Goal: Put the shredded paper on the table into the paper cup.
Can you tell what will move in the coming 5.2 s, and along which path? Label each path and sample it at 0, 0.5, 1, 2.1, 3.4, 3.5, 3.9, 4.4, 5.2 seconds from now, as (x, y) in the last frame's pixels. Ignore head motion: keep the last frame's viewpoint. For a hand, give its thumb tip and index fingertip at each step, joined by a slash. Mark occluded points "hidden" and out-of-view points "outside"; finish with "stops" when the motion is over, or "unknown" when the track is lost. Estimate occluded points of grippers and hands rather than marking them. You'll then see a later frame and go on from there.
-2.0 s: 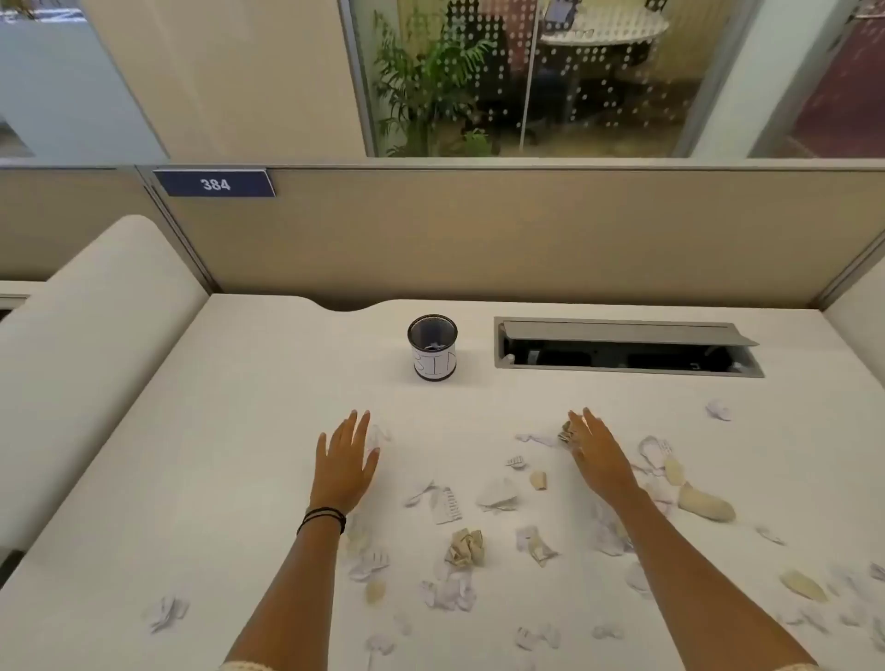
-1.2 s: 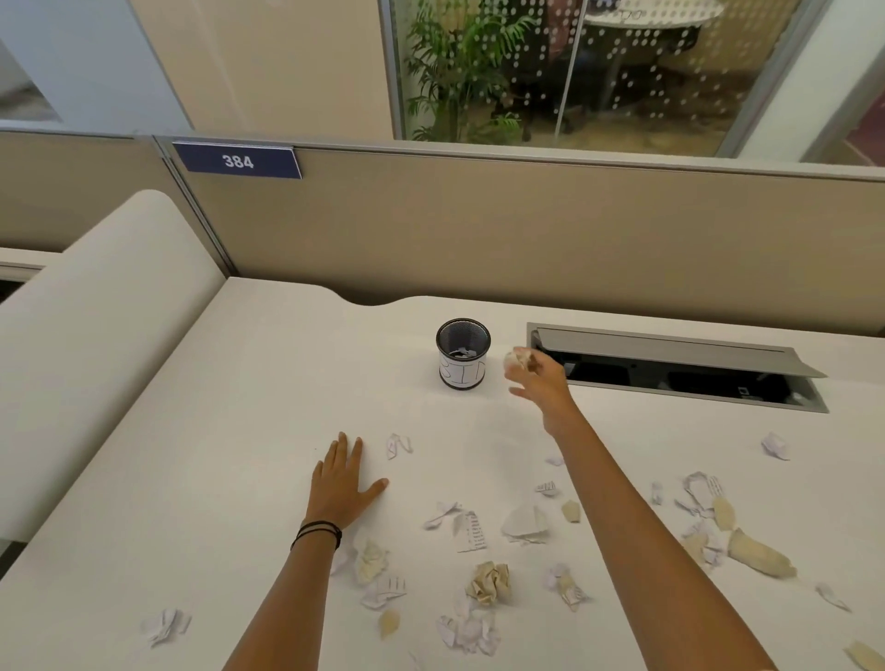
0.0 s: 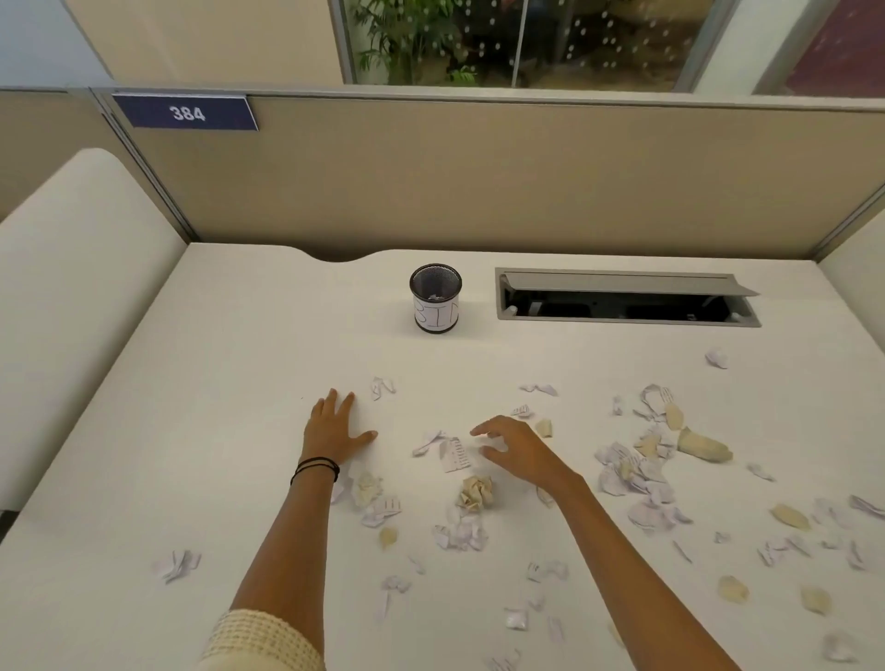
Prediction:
tan crumpled paper ball: (476, 494) (472, 487) (470, 337) (428, 292) (428, 292) hidden hidden hidden hidden
folded white paper piece: (492, 443) (492, 443) (492, 443) (492, 443) (436, 276) (429, 289) stops
curled white paper strip: (382, 389) (382, 389) (382, 389) (382, 389) (382, 389) (382, 389) (382, 389) (399, 409) hidden
left hand: (374, 429)/(346, 390) (376, 430)/(347, 390) (380, 428)/(349, 388) (314, 425)/(302, 399) (339, 448)/(309, 406) (340, 448)/(308, 406) (335, 452)/(309, 406) stops
right hand: (480, 450)/(473, 437) (471, 497)/(459, 482) (456, 319)/(457, 319) (500, 451)/(491, 421) (444, 279)/(441, 272) (443, 280)/(438, 264) (395, 389)/(385, 363) (418, 454)/(402, 422) (396, 332)/(384, 321)

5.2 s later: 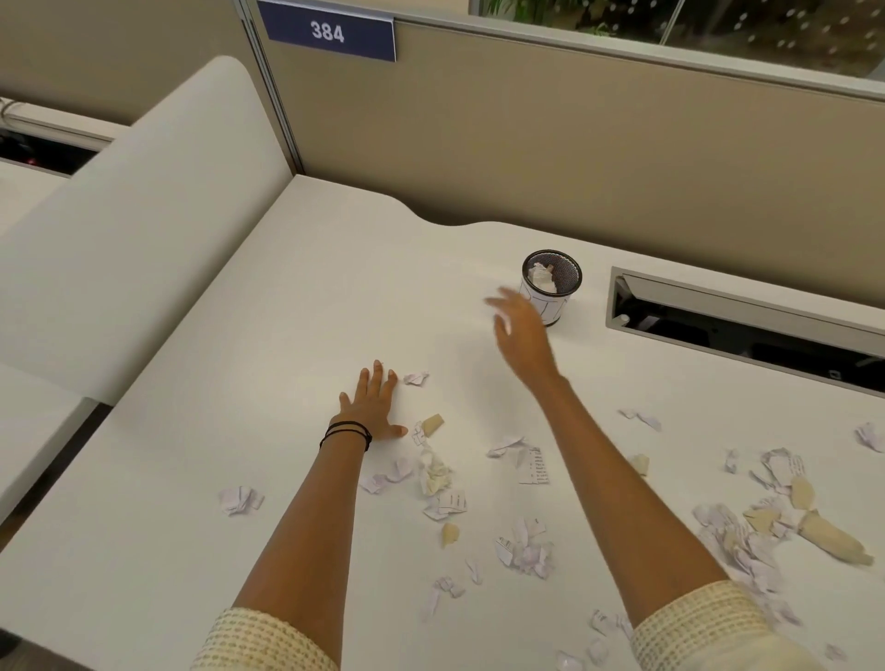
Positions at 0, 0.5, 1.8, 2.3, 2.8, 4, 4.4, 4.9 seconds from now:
small white paper scrap: (416, 378) hidden (568, 290) hidden hidden hidden hidden hidden
lined white paper piece: (532, 465) (532, 465) (532, 465) (532, 465) (530, 476) (565, 273) stops
twisted white paper strip: (505, 447) (505, 447) (505, 447) (505, 447) (532, 491) (584, 274) hidden hidden
pale yellow crumpled paper: (434, 473) (434, 473) (434, 473) (434, 473) (434, 473) (434, 473) (434, 473) (471, 456)
left hand: (404, 431)/(389, 372) (404, 432)/(387, 372) (416, 421)/(380, 369) (404, 417)/(389, 375) (396, 426)/(383, 380) (400, 428)/(372, 385) (394, 422)/(372, 380) (397, 426)/(378, 379)
right hand: (500, 318)/(488, 303) (423, 411)/(412, 386) (563, 285)/(559, 304) (572, 349)/(567, 337) (533, 479)/(523, 442) (581, 278)/(577, 263) (523, 360)/(507, 345) (450, 474)/(415, 457)

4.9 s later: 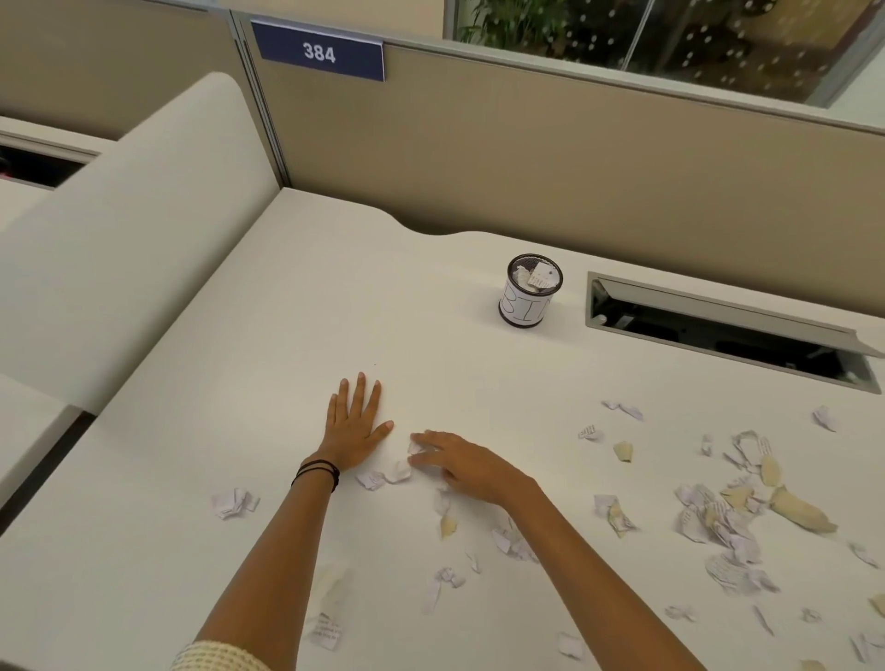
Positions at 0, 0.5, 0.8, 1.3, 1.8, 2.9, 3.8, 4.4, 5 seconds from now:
pale yellow crumpled paper: (465, 450) (498, 432) (553, 297) (527, 269) (533, 274) (533, 274) hidden hidden hidden
pair of crumpled white scraps: (383, 475) (383, 475) (383, 475) (383, 475) (383, 475) (505, 410) (540, 271) (540, 273) hidden
left hand: (393, 422)/(372, 380) (394, 421)/(371, 380) (397, 419)/(364, 380) (392, 419)/(365, 379) (371, 410)/(368, 382) (378, 425)/(369, 393) (379, 423)/(371, 390) (378, 424)/(372, 395) (191, 437)/(210, 419)
right hand: (446, 468)/(411, 453) (504, 435)/(493, 437) (550, 303)/(547, 292) (543, 282)/(537, 268) (416, 453)/(427, 425) (514, 422)/(510, 429) (542, 264)/(542, 264) (538, 317)/(533, 307) (317, 484)/(307, 463)

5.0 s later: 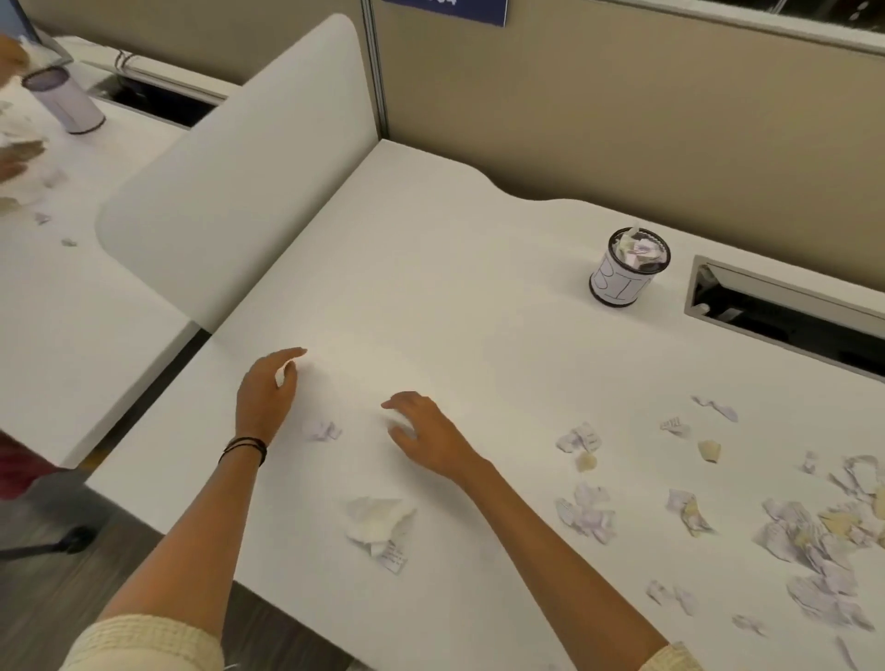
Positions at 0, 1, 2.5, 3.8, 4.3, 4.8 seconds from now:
crumpled white paper scrap: (324, 430) (376, 479) (653, 252) hidden hidden hidden
large cream paper piece: (376, 520) (373, 533) (640, 248) hidden hidden hidden
left hand: (288, 366)/(304, 353) (302, 408)/(298, 381) (460, 383)/(458, 350) (464, 370)/(462, 338) (465, 370)/(464, 339) (466, 382)/(452, 341)
right hand: (394, 427)/(386, 406) (398, 521)/(386, 508) (667, 264)/(663, 251) (611, 260)/(603, 260) (625, 298)/(623, 274) (527, 430)/(528, 416)

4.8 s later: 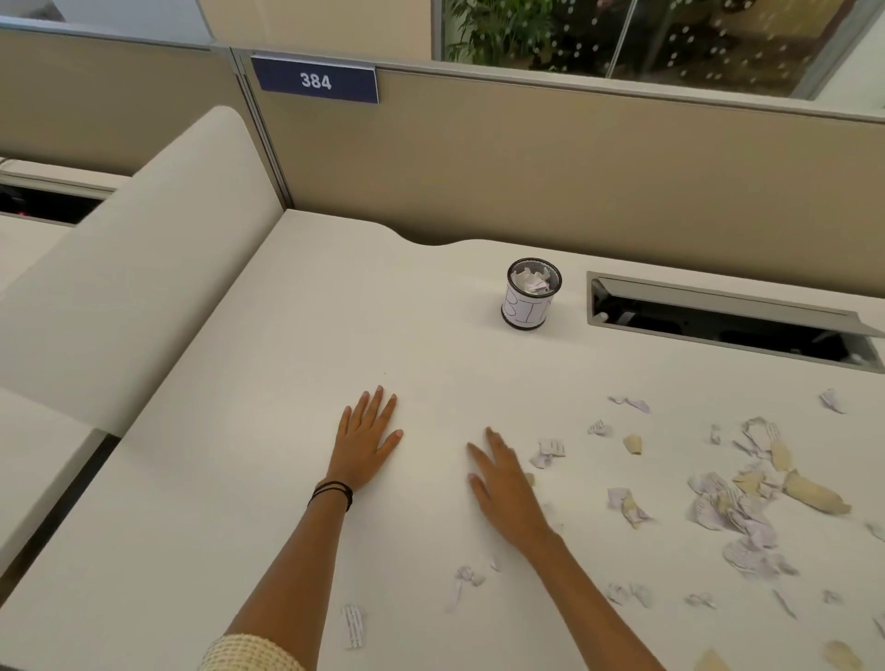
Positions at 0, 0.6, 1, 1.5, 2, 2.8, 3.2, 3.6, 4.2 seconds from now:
crumpled white paper clump: (538, 533) (538, 533) (538, 533) hidden hidden (552, 347) (543, 275) (531, 279) (531, 279)
rectangular printed paper scrap: (354, 625) (413, 581) (450, 554) (494, 521) (502, 519) (514, 461) stops
left hand: (402, 430)/(384, 391) (393, 455)/(380, 416) (398, 465)/(382, 425) (413, 473)/(393, 442) (416, 470)/(404, 444) (425, 439)/(416, 403) stops
right hand: (468, 464)/(470, 450) outside/(332, 638) (435, 609)/(425, 574) (519, 533)/(502, 489) (509, 533)/(500, 500) (550, 343)/(546, 337) (547, 262)/(544, 262) (569, 274)/(561, 266) (595, 421)/(618, 391)

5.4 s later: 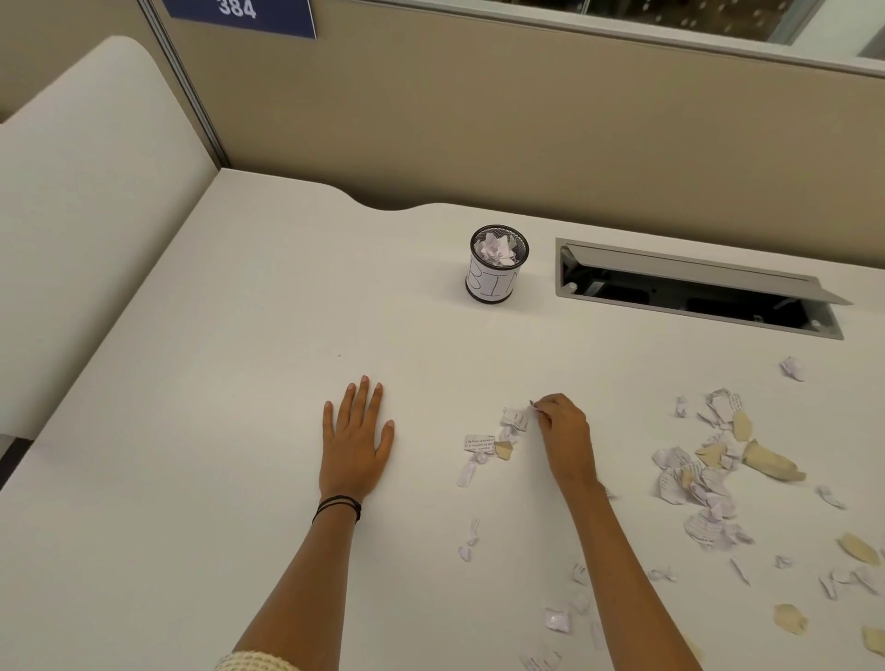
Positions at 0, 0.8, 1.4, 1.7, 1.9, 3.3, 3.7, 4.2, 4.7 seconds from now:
thin white paper strip: (535, 405) (517, 239) (510, 212) hidden hidden hidden hidden hidden hidden
folded printed paper scrap: (514, 419) (514, 419) (514, 419) (514, 419) (514, 419) (514, 419) (502, 429) (488, 441) (517, 336)
right hand: (545, 411)/(536, 409) (518, 243)/(515, 239) (522, 223)/(499, 202) (513, 235)/(492, 209) (495, 241)/(498, 252) (509, 414)/(505, 383) (483, 468)/(478, 439) (497, 471)/(486, 449) (510, 331)/(511, 333)

